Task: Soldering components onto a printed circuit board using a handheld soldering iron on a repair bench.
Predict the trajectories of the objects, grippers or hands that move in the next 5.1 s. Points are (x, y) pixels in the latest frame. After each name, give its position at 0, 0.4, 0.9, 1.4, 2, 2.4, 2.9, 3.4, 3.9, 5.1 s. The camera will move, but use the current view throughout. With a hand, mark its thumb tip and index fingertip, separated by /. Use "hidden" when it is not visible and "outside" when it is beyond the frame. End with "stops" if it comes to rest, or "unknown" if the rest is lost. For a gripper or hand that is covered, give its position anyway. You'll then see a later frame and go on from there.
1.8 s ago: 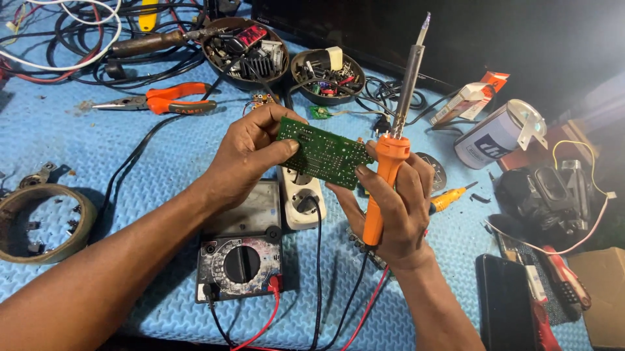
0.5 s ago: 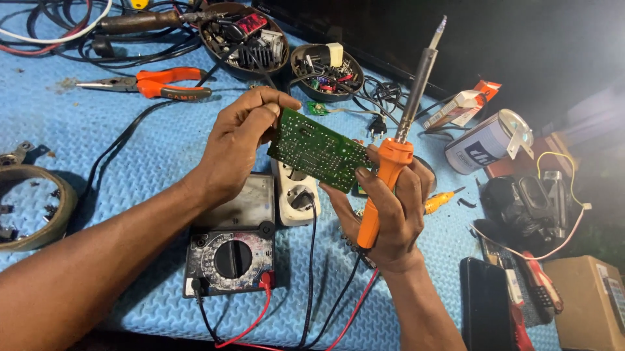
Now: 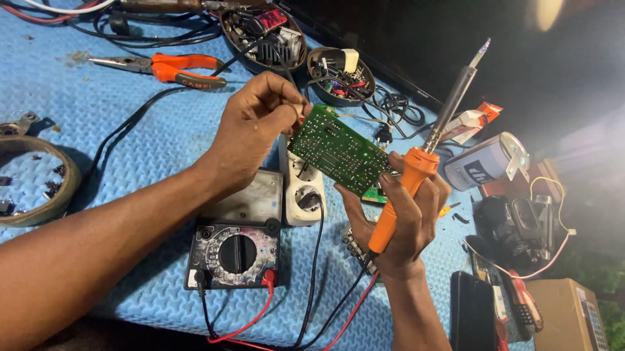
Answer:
green printed circuit board: (339, 151) (347, 150) (348, 150) (347, 150) (348, 150) (350, 150) (349, 149) (349, 149) (349, 149) (336, 106)
orange-handled soldering iron: (421, 163) (431, 162) (431, 161) (432, 160) (432, 160) (434, 159) (435, 158) (435, 158) (434, 158) (381, 175)
left hand: (294, 111)/(296, 103) (306, 106)/(307, 101) (318, 110)/(317, 102) (320, 113)/(319, 107) (319, 117)/(323, 109) (318, 119)/(324, 109) (320, 119)/(324, 110) (320, 120)/(325, 110) (320, 119)/(324, 109) (308, 105)/(302, 93)
right hand: (341, 185)/(385, 183) (346, 185)/(395, 182) (349, 185)/(396, 182) (350, 185)/(397, 180) (349, 184)/(398, 180) (350, 185)/(399, 179) (352, 182)/(399, 179) (351, 183)/(399, 178) (351, 184)/(399, 178) (375, 202)/(380, 190)

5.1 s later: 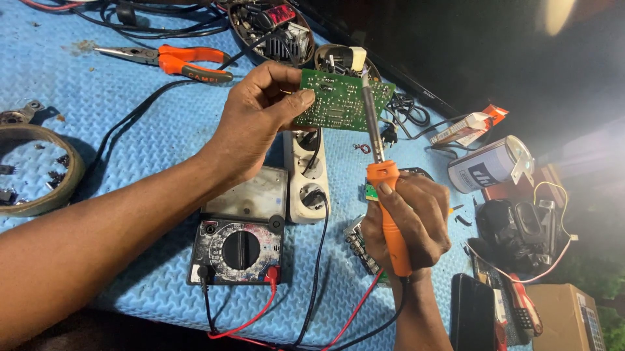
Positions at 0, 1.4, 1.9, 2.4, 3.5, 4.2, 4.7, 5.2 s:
orange-handled soldering iron: (383, 174) (362, 176) stops
right hand: (376, 201)/(382, 189) (364, 201)/(366, 190) stops

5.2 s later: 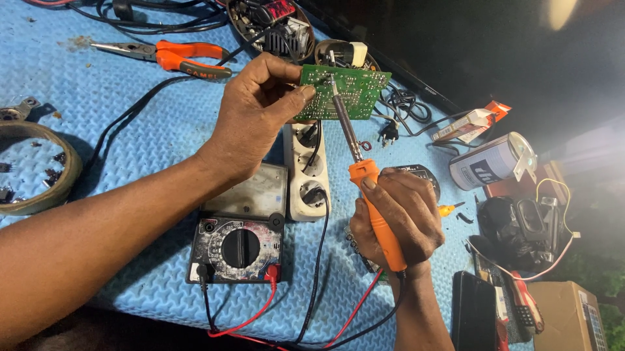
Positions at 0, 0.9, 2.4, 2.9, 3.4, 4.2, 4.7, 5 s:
orange-handled soldering iron: (363, 173) (369, 172) (370, 172) (368, 172) (362, 174) (407, 159) (398, 166) (396, 165)
left hand: (311, 92)/(301, 83) (310, 92)/(299, 82) (311, 93)/(301, 81) (307, 88)/(301, 79) (308, 91)/(299, 80) (305, 86)/(298, 74) (299, 81)/(294, 71) (300, 82)/(293, 71)
right hand: (365, 199)/(367, 185) (368, 203)/(372, 185) (372, 196)/(372, 185) (371, 195)/(372, 185) (363, 201)/(366, 187) (399, 191)/(414, 174) (394, 195)/(404, 181) (394, 194)/(402, 181)

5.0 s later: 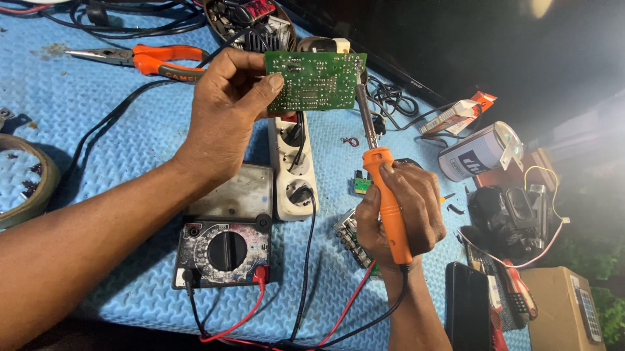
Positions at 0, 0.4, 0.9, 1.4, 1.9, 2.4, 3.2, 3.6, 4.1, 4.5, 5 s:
orange-handled soldering iron: (378, 160) (377, 159) (377, 159) (377, 158) (376, 158) (376, 157) (380, 157) (396, 160) (384, 158) (378, 156) (377, 154)
right hand: (378, 189)/(385, 175) (376, 187)/(384, 176) (377, 188)/(385, 174) (375, 188)/(385, 175) (375, 185)/(383, 173) (375, 185)/(383, 171) (379, 184)/(387, 169) (396, 188)/(405, 175) (385, 183)/(392, 172) (376, 183)/(386, 172) (375, 183)/(384, 171)

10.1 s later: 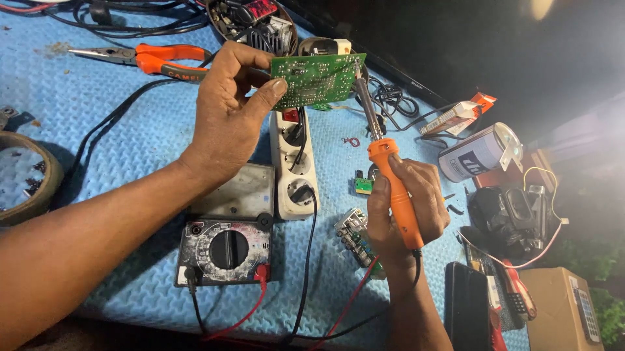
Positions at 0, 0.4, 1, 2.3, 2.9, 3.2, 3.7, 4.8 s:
green printed circuit board: (315, 81) (315, 81) (314, 81) (335, 142) (341, 140) (340, 149) (339, 149) (435, 121)
orange-handled soldering iron: (383, 151) (395, 158) (397, 157) (399, 135) (402, 137) (394, 144) (396, 144) (407, 98)
left hand: (281, 83)/(270, 72) (280, 81)/(269, 70) (276, 78)/(270, 68) (314, 125)/(316, 110) (306, 110)/(320, 104) (307, 121)/(318, 109) (310, 118)/(318, 117) (305, 112)/(309, 99)
right hand: (384, 175)/(393, 164) (396, 184)/(407, 173) (395, 185)/(406, 171) (335, 176)/(384, 154) (339, 177)/(388, 153) (342, 188)/(383, 160) (339, 190)/(388, 164) (456, 162)/(432, 122)

